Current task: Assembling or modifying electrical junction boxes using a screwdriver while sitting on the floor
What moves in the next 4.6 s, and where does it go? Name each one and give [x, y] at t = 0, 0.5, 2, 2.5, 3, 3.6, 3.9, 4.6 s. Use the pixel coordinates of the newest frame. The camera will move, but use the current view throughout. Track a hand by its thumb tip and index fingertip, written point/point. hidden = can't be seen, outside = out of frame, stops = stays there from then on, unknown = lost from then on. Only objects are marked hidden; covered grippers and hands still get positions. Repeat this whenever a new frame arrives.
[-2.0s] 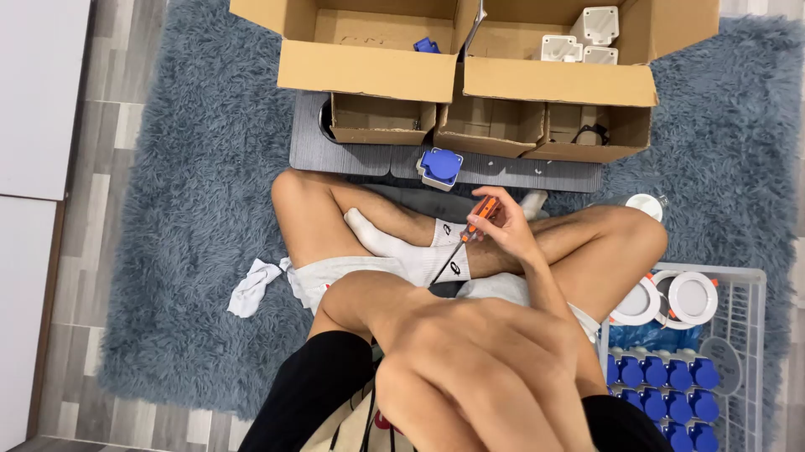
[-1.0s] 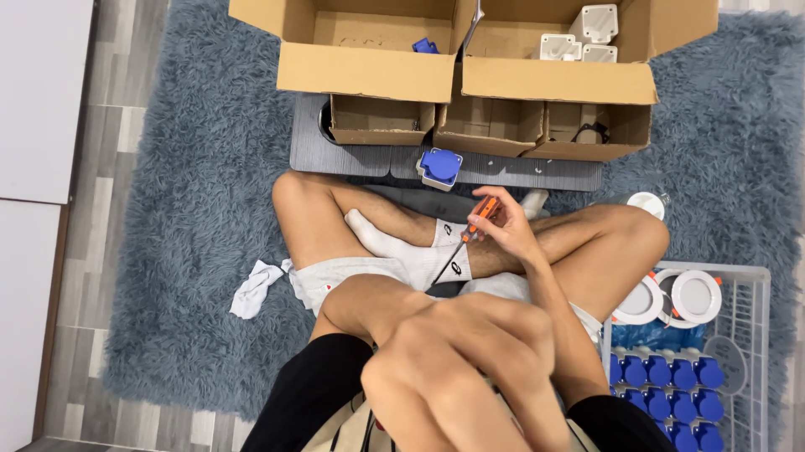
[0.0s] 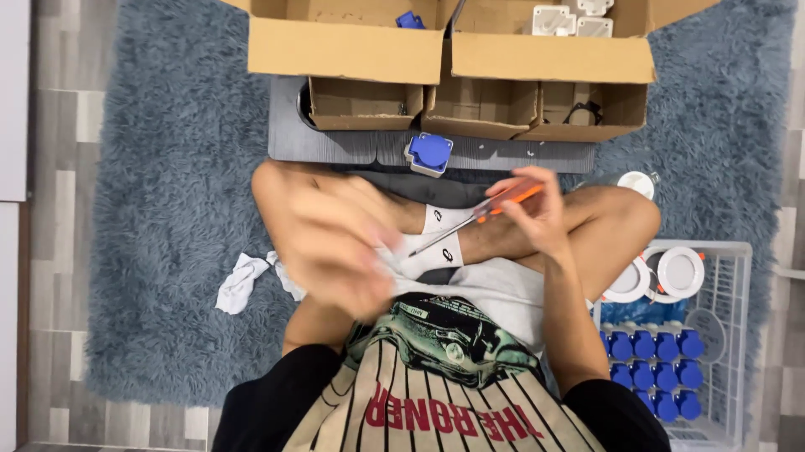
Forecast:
orange-handled screwdriver: [481, 213] [494, 122] [485, 147] [497, 178] [502, 181] [506, 184] [504, 182] [535, 167]
small metal screw: hidden [391, 101] [356, 132] [374, 169] [378, 179] [385, 176] [385, 170] [418, 154]
left hand: [397, 278]/[381, 263] [282, 164]/[280, 161] [338, 160]/[321, 127] [373, 176]/[370, 162] [369, 179]/[369, 176] [377, 179]/[379, 170] [380, 170]/[384, 163] [417, 172]/[416, 144]
right hand: [502, 206]/[518, 173] [527, 131]/[571, 125] [527, 154]/[566, 145] [542, 181]/[579, 173] [556, 187]/[590, 176] [553, 193]/[593, 183] [541, 194]/[588, 185] [566, 169]/[640, 132]

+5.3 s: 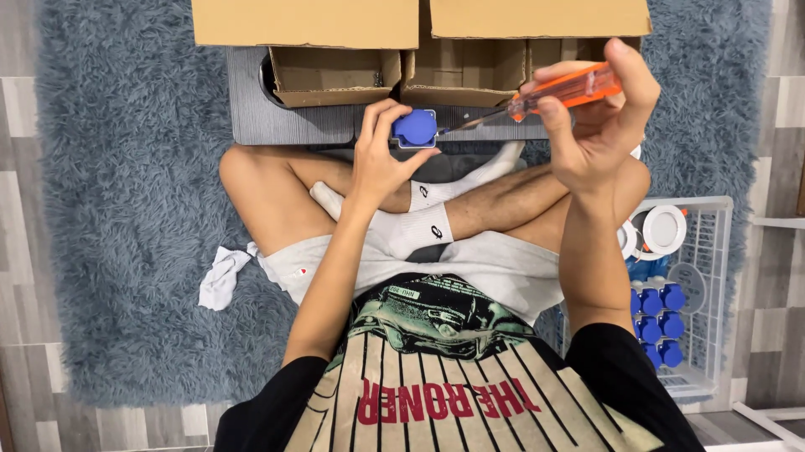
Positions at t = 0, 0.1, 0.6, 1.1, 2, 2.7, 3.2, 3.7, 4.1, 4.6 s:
orange-handled screwdriver: [516, 108] [514, 111] [503, 118] [492, 123] [480, 120] [483, 120] [481, 122] [488, 118] [477, 133] [482, 116]
small metal screw: [441, 133] [440, 136] [440, 148] [440, 154] hidden hidden hidden hidden hidden hidden
right hand: [544, 99]/[614, 52] [540, 103]/[608, 56] [526, 113]/[583, 52] [514, 123]/[544, 55] [478, 123]/[493, 62] [488, 121]/[494, 59] [482, 115]/[484, 54] [463, 110]/[483, 63] [485, 136]/[482, 62] [452, 97]/[486, 54]

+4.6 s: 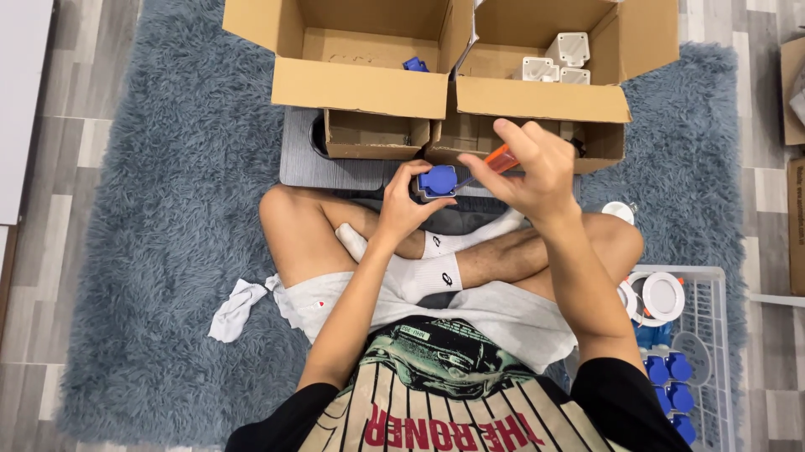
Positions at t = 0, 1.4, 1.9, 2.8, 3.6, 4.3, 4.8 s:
right hand: [468, 150]/[496, 118] [468, 153]/[485, 116] [480, 169]/[481, 130] [469, 149]/[487, 114] [467, 179]/[476, 132] [480, 173]/[480, 126] [468, 156]/[490, 124]

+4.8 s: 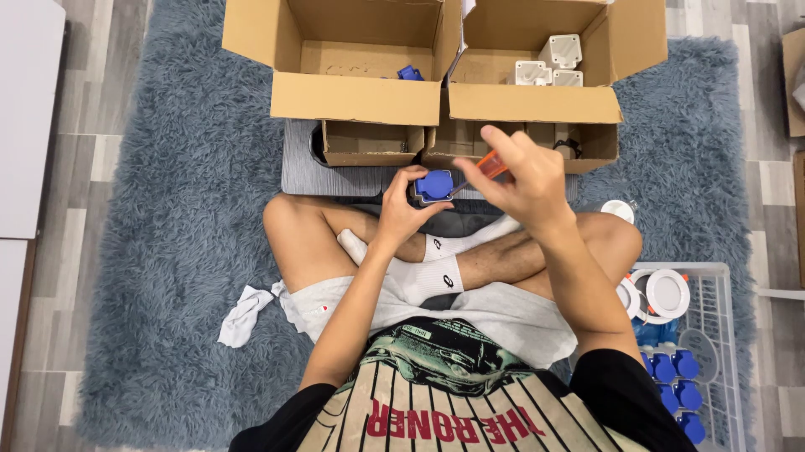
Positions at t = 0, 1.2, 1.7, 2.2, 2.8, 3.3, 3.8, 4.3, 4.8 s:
orange-handled screwdriver: [483, 169] [480, 167] [490, 143] [435, 135] [430, 125] [436, 131] [468, 136] [484, 171] [492, 196]
junction box with blue socket cover: [435, 186] [433, 186] [430, 178] [417, 170] [407, 155] [415, 157] [417, 165] stops
small metal screw: hidden hidden hidden hidden hidden hidden [389, 111] [384, 166] [391, 191]
left hand: [450, 204]/[426, 176] [451, 203]/[427, 175] [436, 199]/[423, 171] [441, 191]/[417, 159] [438, 183]/[402, 159] [444, 189]/[406, 161] [389, 177]/[382, 167] [382, 177]/[387, 158] [388, 194]/[388, 187]
right hand: [461, 156]/[481, 124] [468, 164]/[493, 120] [524, 146]/[563, 121] [447, 144]/[470, 131] [439, 142]/[455, 127] [441, 148]/[454, 135] [492, 149]/[526, 141] [518, 175]/[553, 163] [531, 197]/[565, 185]

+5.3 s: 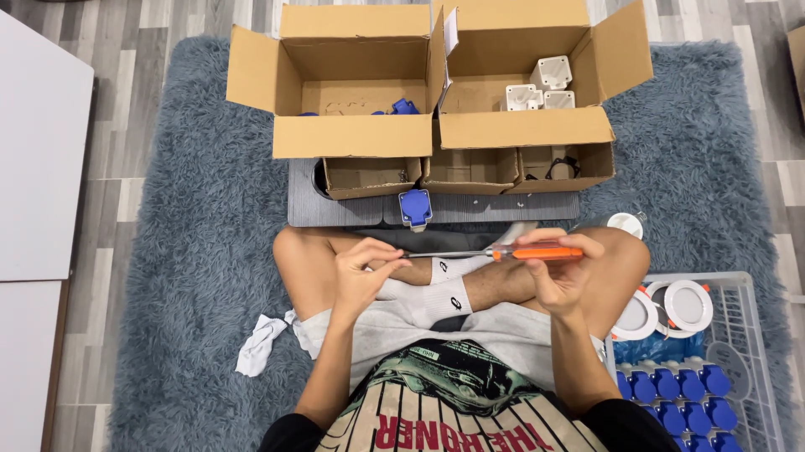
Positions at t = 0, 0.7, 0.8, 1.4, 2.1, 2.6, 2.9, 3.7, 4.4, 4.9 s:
orange-handled screwdriver: [496, 254] [536, 247] [536, 250] [531, 244] [773, 270] [705, 244] [559, 189] [472, 167] [440, 170] [440, 172]
small metal screw: [406, 256] [446, 277] [444, 282] [440, 270] [678, 179] [599, 181] hidden hidden hidden hidden
left hand: [409, 262]/[402, 254] [471, 397]/[482, 388] [484, 430]/[499, 426] [480, 364]/[483, 364] [141, 313]/[146, 334] [201, 269]/[204, 287] [393, 216]/[377, 200] [437, 211]/[418, 183] stops
right hand: [530, 257]/[563, 242] [577, 241]/[601, 214] [575, 244]/[595, 215] [570, 241]/[592, 211] [804, 300]/outside [755, 258]/[794, 273] [595, 187]/[652, 159] [484, 168]/[509, 124] [450, 172]/[443, 138] [437, 175]/[428, 138]

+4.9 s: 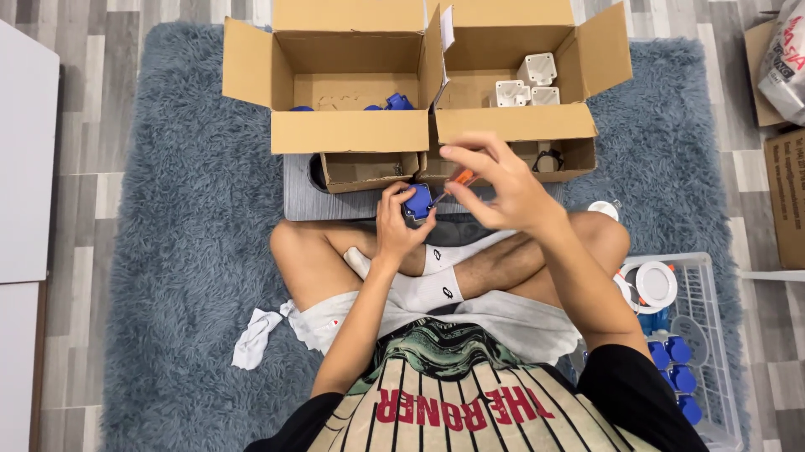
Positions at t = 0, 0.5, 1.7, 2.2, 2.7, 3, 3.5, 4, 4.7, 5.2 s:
orange-handled screwdriver: [453, 185] [453, 182] [452, 170] [450, 169] [449, 167] [447, 165] [445, 163] [445, 160] [453, 162] [456, 172]
junction box with blue socket cover: [416, 202] [420, 203] [418, 184] [421, 178] [421, 181] [421, 178] [419, 180] [419, 180] [421, 182] [426, 190]
right hand: [448, 187]/[442, 151] [442, 187]/[441, 151] [471, 172]/[434, 148] [426, 178]/[419, 143] [446, 170]/[424, 144] [420, 174]/[414, 140] [435, 170]/[423, 142] [459, 169]/[426, 140] [452, 169]/[432, 139] [464, 178]/[434, 138]

